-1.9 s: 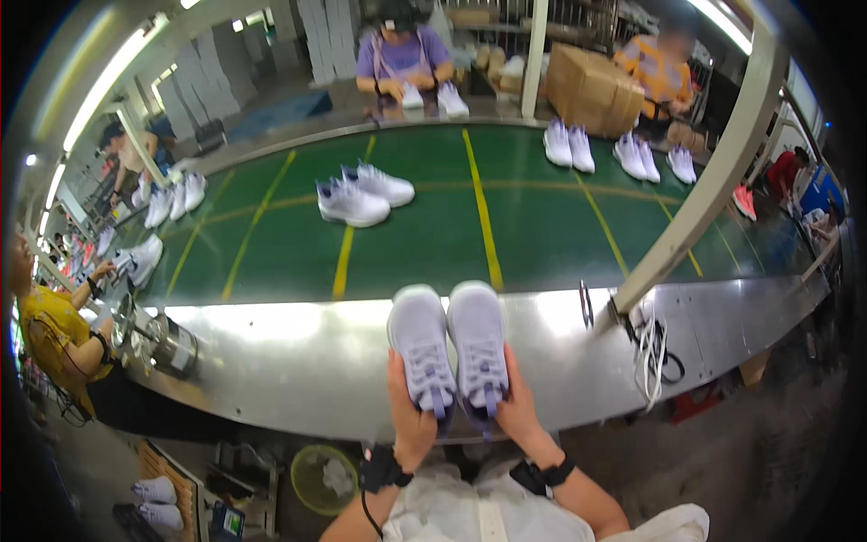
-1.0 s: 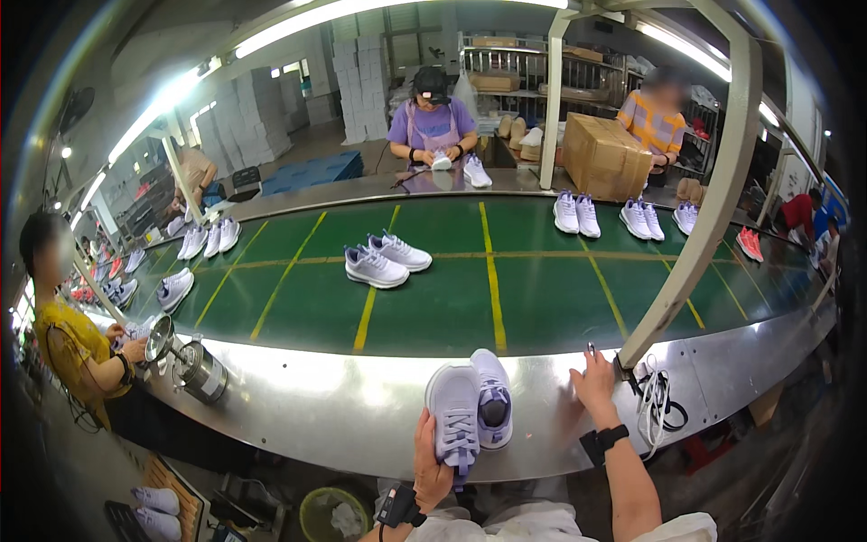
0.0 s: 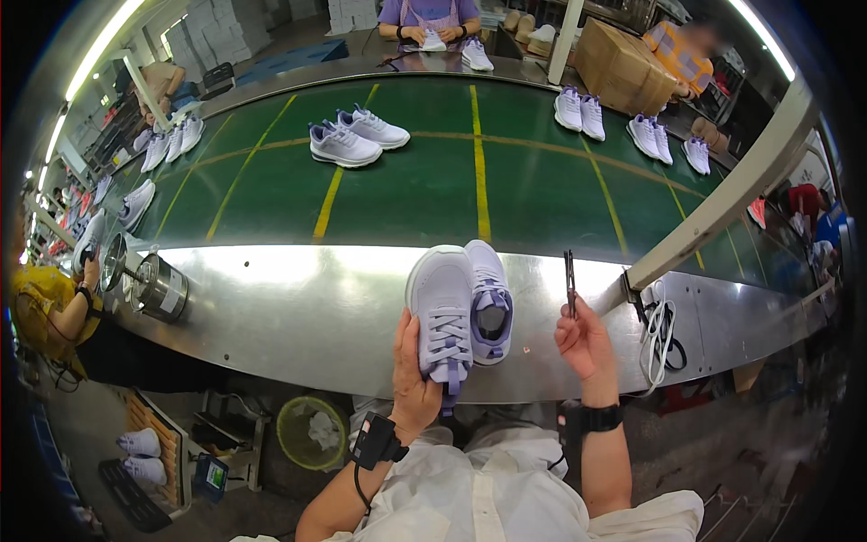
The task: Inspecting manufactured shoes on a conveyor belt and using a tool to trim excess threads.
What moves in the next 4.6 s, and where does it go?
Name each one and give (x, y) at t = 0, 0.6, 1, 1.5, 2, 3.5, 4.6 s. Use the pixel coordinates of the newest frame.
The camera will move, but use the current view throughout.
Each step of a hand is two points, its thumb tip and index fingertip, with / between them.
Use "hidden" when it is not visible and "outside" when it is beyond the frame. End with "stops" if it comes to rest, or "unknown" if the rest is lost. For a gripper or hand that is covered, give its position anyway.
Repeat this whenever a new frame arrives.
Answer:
white and lavender sneaker: (443, 313) (446, 315) (442, 314) (424, 309) (434, 306) stops
white and lavender sneaker: (489, 301) (489, 301) (489, 301) (489, 301) (495, 284) (527, 334) (540, 342)
red and black thread snips: (570, 283) (535, 317) (567, 324) (570, 320) (588, 309) stops
left hand: (439, 361)/(415, 318) (443, 360)/(418, 318) (441, 358)/(413, 316) (423, 344)/(395, 304) (495, 352)/(491, 302) (494, 395)/(519, 374) (517, 400)/(532, 389)
right hand: (577, 303)/(567, 291) (539, 351)/(526, 308) (550, 339)/(555, 316) (556, 331)/(551, 314) (511, 302)/(508, 294) (543, 334)/(544, 317) (568, 354)/(563, 332)

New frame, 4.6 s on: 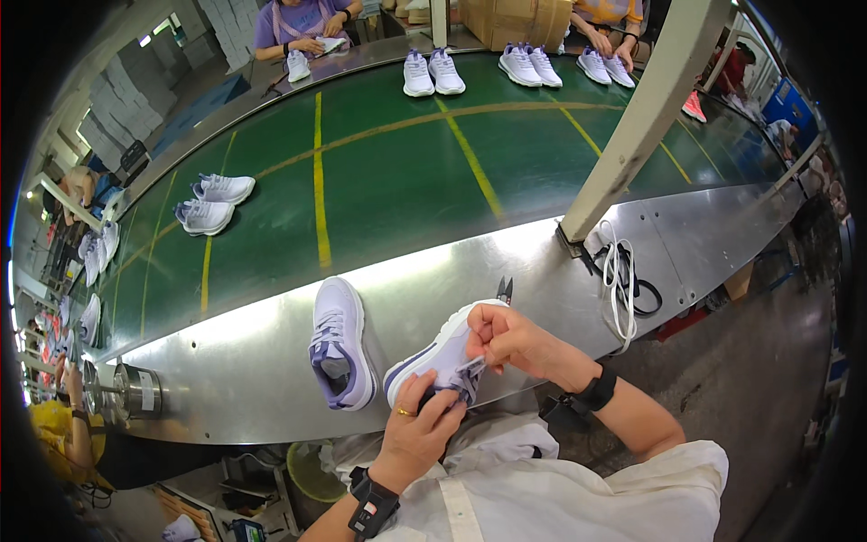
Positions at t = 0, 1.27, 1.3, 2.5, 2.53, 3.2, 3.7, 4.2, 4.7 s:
white and lavender sneaker: (444, 360) (465, 347) (464, 345) (440, 316) (436, 318) (448, 318) (441, 331) (465, 345) (462, 352)
pair of white and lavender sneakers: (213, 203) (213, 203) (213, 203) (233, 216) (228, 219) (239, 260) (263, 331) (256, 342) (256, 342)
left hand: (451, 419)/(460, 406) (443, 397)/(450, 379) (445, 395)/(450, 376) (217, 204)/(204, 216) (213, 208)/(198, 218) (219, 274)/(217, 282) (281, 397)/(259, 352) (444, 407)/(440, 353) (459, 414)/(450, 369)
right hand: (488, 360)/(476, 334) (486, 364)/(487, 345) (490, 360)/(489, 340) (459, 383)/(464, 349) (455, 382)/(460, 347) (464, 372)/(475, 307) (462, 395)/(466, 348) (509, 350)/(506, 329) (491, 369)/(491, 347)

